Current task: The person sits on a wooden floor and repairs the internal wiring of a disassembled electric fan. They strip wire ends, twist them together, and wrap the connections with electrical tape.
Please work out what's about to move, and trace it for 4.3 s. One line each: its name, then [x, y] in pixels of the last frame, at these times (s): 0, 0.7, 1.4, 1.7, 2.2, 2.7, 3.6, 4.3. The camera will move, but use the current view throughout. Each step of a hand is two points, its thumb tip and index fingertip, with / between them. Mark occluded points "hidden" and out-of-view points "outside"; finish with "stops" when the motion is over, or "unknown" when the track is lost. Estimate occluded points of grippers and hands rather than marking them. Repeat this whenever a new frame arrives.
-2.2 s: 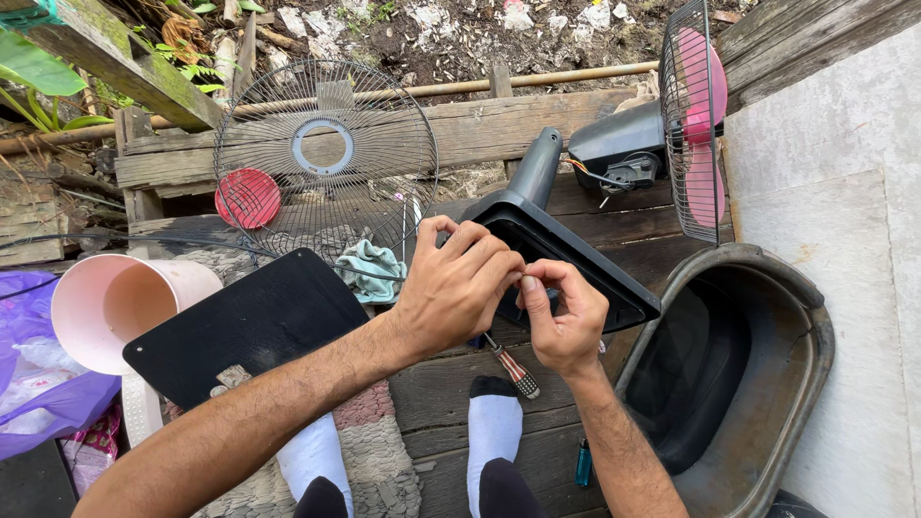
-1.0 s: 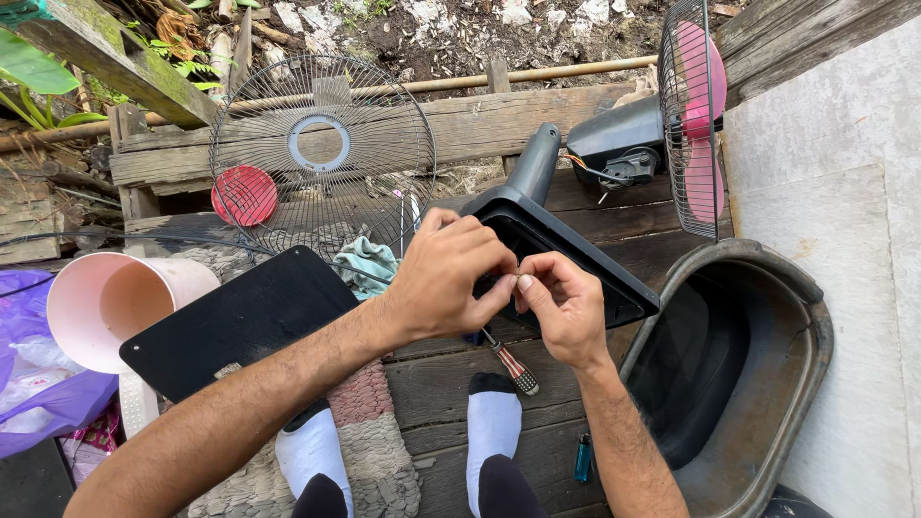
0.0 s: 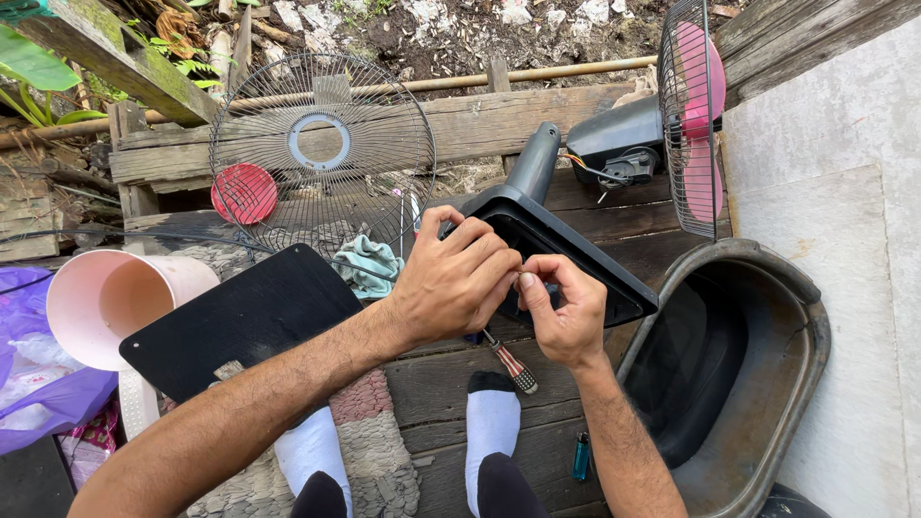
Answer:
black power cord with wire ends: [518, 273] [520, 272] [521, 277] [512, 287] [514, 299] [516, 290] [510, 296] [517, 292]
left hand: [513, 274]/[511, 264] [514, 280]/[508, 271] [516, 284]/[513, 271] [510, 298]/[508, 281] [508, 311]/[503, 294] [509, 302]/[504, 286] [498, 310]/[499, 293] [506, 301]/[502, 286]
right hand: [525, 273]/[522, 273] [523, 280]/[527, 270] [524, 284]/[529, 282] [525, 288]/[514, 289] [517, 298]/[516, 296] [524, 291]/[525, 290] [510, 311]/[512, 300] [522, 299]/[531, 276]

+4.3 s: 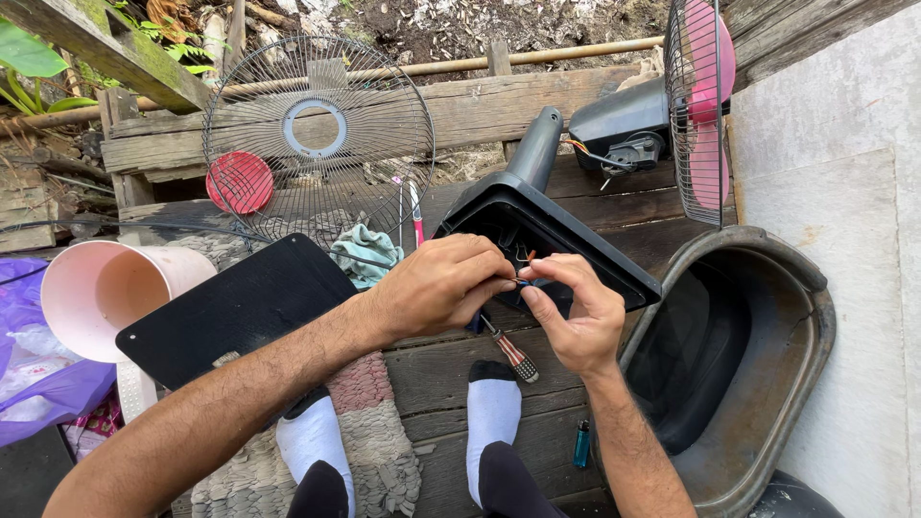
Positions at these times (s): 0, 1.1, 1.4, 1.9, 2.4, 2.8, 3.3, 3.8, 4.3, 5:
black plastic base cover plate: [237, 317] [237, 317] [237, 317] [237, 317] [237, 317] [237, 317] [237, 317] [245, 334] [259, 364] [253, 375]
black power cord with wire ends: [518, 282] [518, 281] [510, 270] [515, 263] [506, 256] [493, 256] [478, 330] [453, 321] [394, 324] [394, 324]
left hand: [507, 291]/[503, 277] [511, 291]/[506, 281] [499, 249]/[508, 270] [508, 266]/[506, 259] [503, 266]/[499, 251] [478, 295]/[484, 228] [379, 294]/[372, 263] [289, 287]/[270, 248] [296, 310]/[298, 309] [271, 268]/[279, 263]
right hand: [523, 290]/[533, 266] [519, 281]/[523, 280] [523, 277]/[527, 261] [527, 269]/[530, 256] [521, 262]/[516, 255] [507, 271]/[507, 251] [487, 359]/[474, 308] [454, 330]/[439, 294] [400, 279]/[324, 271] [403, 291]/[328, 297]

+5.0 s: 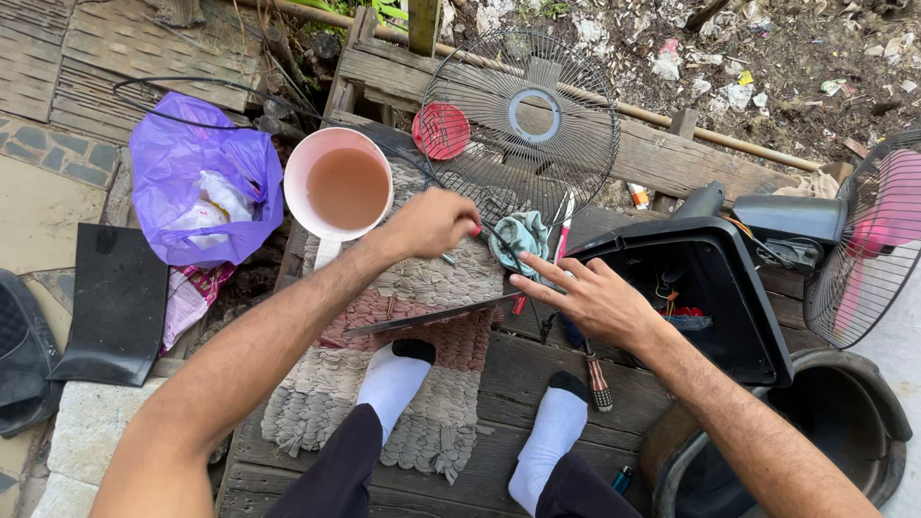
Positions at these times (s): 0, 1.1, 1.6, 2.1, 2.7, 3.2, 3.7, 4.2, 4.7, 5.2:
black plastic base cover plate: [432, 314] [430, 305] [434, 275] stops
black power cord with wire ends: [544, 325] [544, 325] [544, 325] [629, 291] [673, 276] [703, 279] [688, 290] [679, 287] [675, 281] [684, 286]
strip of black electrical tape: hidden hidden [556, 236] [629, 258] [698, 272] [720, 282] [711, 297] [701, 287] [690, 278] [698, 271]
left hand: [476, 230]/[476, 227] [455, 213]/[450, 207] [552, 224]/[538, 224] [618, 244]/[625, 256] [697, 257]/[686, 254] [698, 283]/[690, 273] [673, 296]/[672, 294] [666, 309]/[664, 290] [636, 268]/[650, 266] [656, 264]/[662, 258]
right hand: [574, 300]/[517, 277] [572, 303]/[523, 258] [587, 306]/[559, 263] [639, 300]/[655, 285] [695, 314]/[779, 271] [758, 297]/[766, 280] [747, 297]/[735, 280] [727, 306]/[735, 281] [727, 294]/[737, 274] [726, 289]/[722, 272]

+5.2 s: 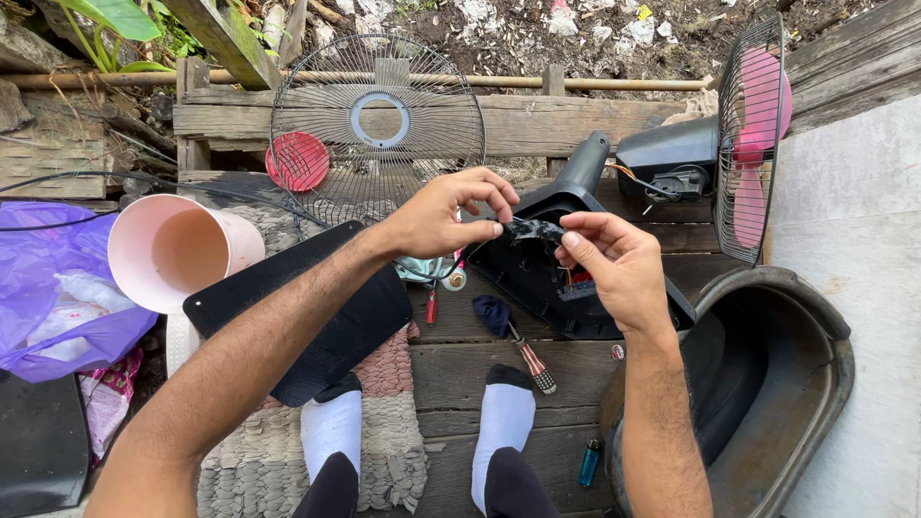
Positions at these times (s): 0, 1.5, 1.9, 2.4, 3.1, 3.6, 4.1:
pink-handled knife: [443, 219] [443, 219] [443, 219] [443, 219] [451, 196] [450, 200] hidden
black power cord with wire ends: [554, 242] [557, 259] [528, 265] [472, 347] stops
strip of black electrical tape: [531, 230] [501, 229] [482, 234] [445, 224] [375, 202] [343, 223] [365, 209]
left hand: [495, 234]/[501, 226] [448, 216]/[450, 201] [459, 244]/[475, 199] [407, 237]/[421, 230] [359, 217]/[375, 191] [339, 208]/[360, 177] [359, 216]/[372, 186]
right hand: [569, 237]/[564, 222] [564, 245]/[570, 213] [506, 239]/[501, 210] [492, 215]/[481, 192] [459, 224]/[459, 223] [459, 214]/[463, 217] [472, 188]/[485, 197]

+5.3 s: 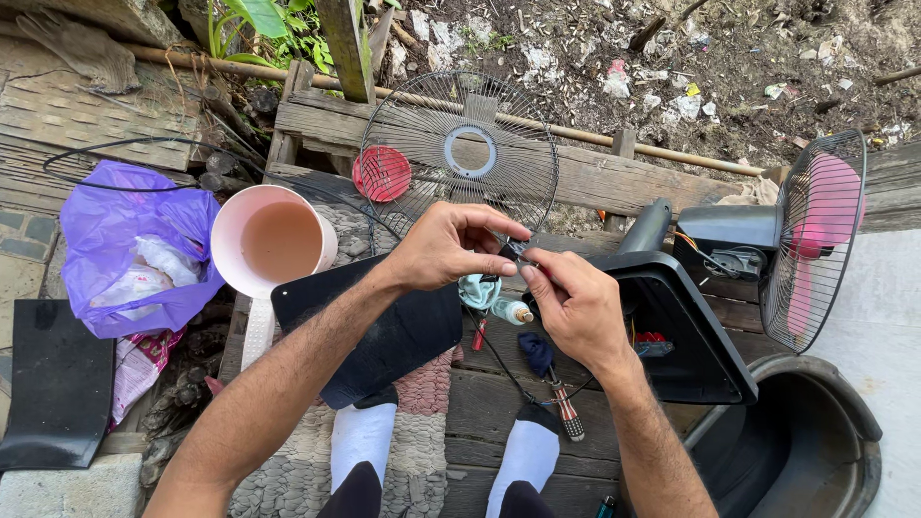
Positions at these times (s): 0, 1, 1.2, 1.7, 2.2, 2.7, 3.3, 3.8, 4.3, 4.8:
pink-handled knife: [527, 259] [540, 273] [543, 276] [547, 282] [569, 270] [594, 255] [484, 232] [469, 212] stops
strip of black electrical tape: [509, 249] [513, 244] [517, 246] [520, 249] [492, 196] [480, 196] [448, 200] [444, 206] [454, 208] [468, 214]
left hand: [511, 272]/[524, 237] [515, 261]/[528, 248] [520, 258]/[530, 248] [521, 258]/[526, 250] [474, 206]/[492, 207] [464, 217]/[479, 199] [435, 242]/[446, 193] [430, 257]/[443, 210] [443, 253]/[451, 204] [474, 259]/[470, 198]
right hand: [525, 270]/[527, 253] [540, 277]/[544, 268] [545, 284]/[548, 275] [548, 288]/[552, 279] [621, 289]/[627, 286] [586, 258]/[596, 245] [488, 240]/[489, 228] [477, 224]/[481, 211] [484, 216]/[470, 208] [493, 240]/[490, 236]

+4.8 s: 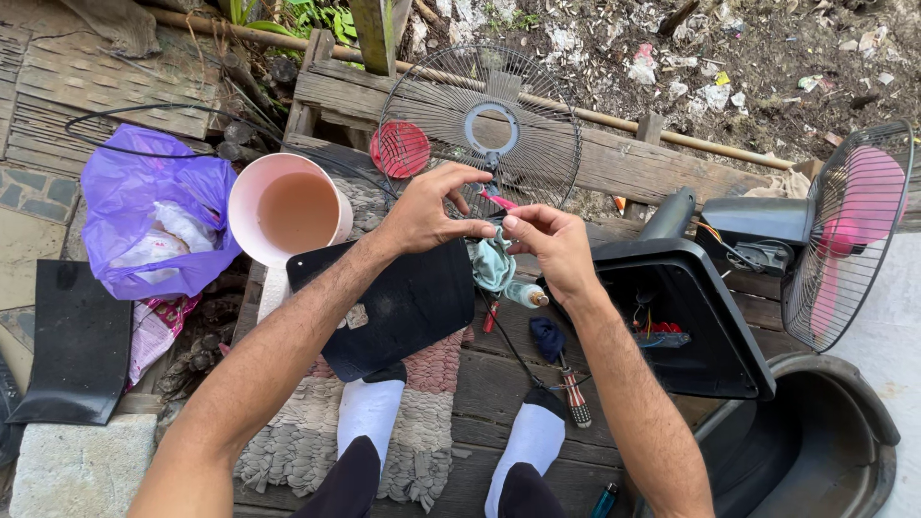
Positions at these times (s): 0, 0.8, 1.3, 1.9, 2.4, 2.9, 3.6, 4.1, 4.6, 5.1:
black power cord with wire ends: [534, 378] [534, 378] [534, 378] [640, 367] [694, 390] [606, 380] [583, 392] [583, 425] [615, 452] [626, 439]
strip of black electrical tape: [485, 194] [563, 216] [700, 273] [727, 297] [734, 297] [695, 291] stops
short piece of black electrical tape: [498, 220] [658, 287] [692, 365] [697, 378] [700, 382] [688, 397] [673, 461] [629, 453] [644, 444] [667, 438]
left hand: [489, 238]/[488, 177] [551, 257]/[556, 235] [719, 331]/[726, 317] [722, 331]/[735, 310] [734, 346]/[773, 354] [584, 376]/[583, 362] [570, 384]/[569, 375] [578, 394]/[580, 386] [607, 450]/[594, 423] [602, 430]/[593, 418]
right hand: [510, 220]/[507, 217] [685, 306]/[682, 298] [707, 380]/[709, 374] [713, 389]/[712, 383] [720, 394]/[716, 388] [713, 416]/[708, 407] [705, 485]/[694, 450] [653, 467]/[652, 433] [649, 457]/[652, 421] [729, 452]/[701, 416]

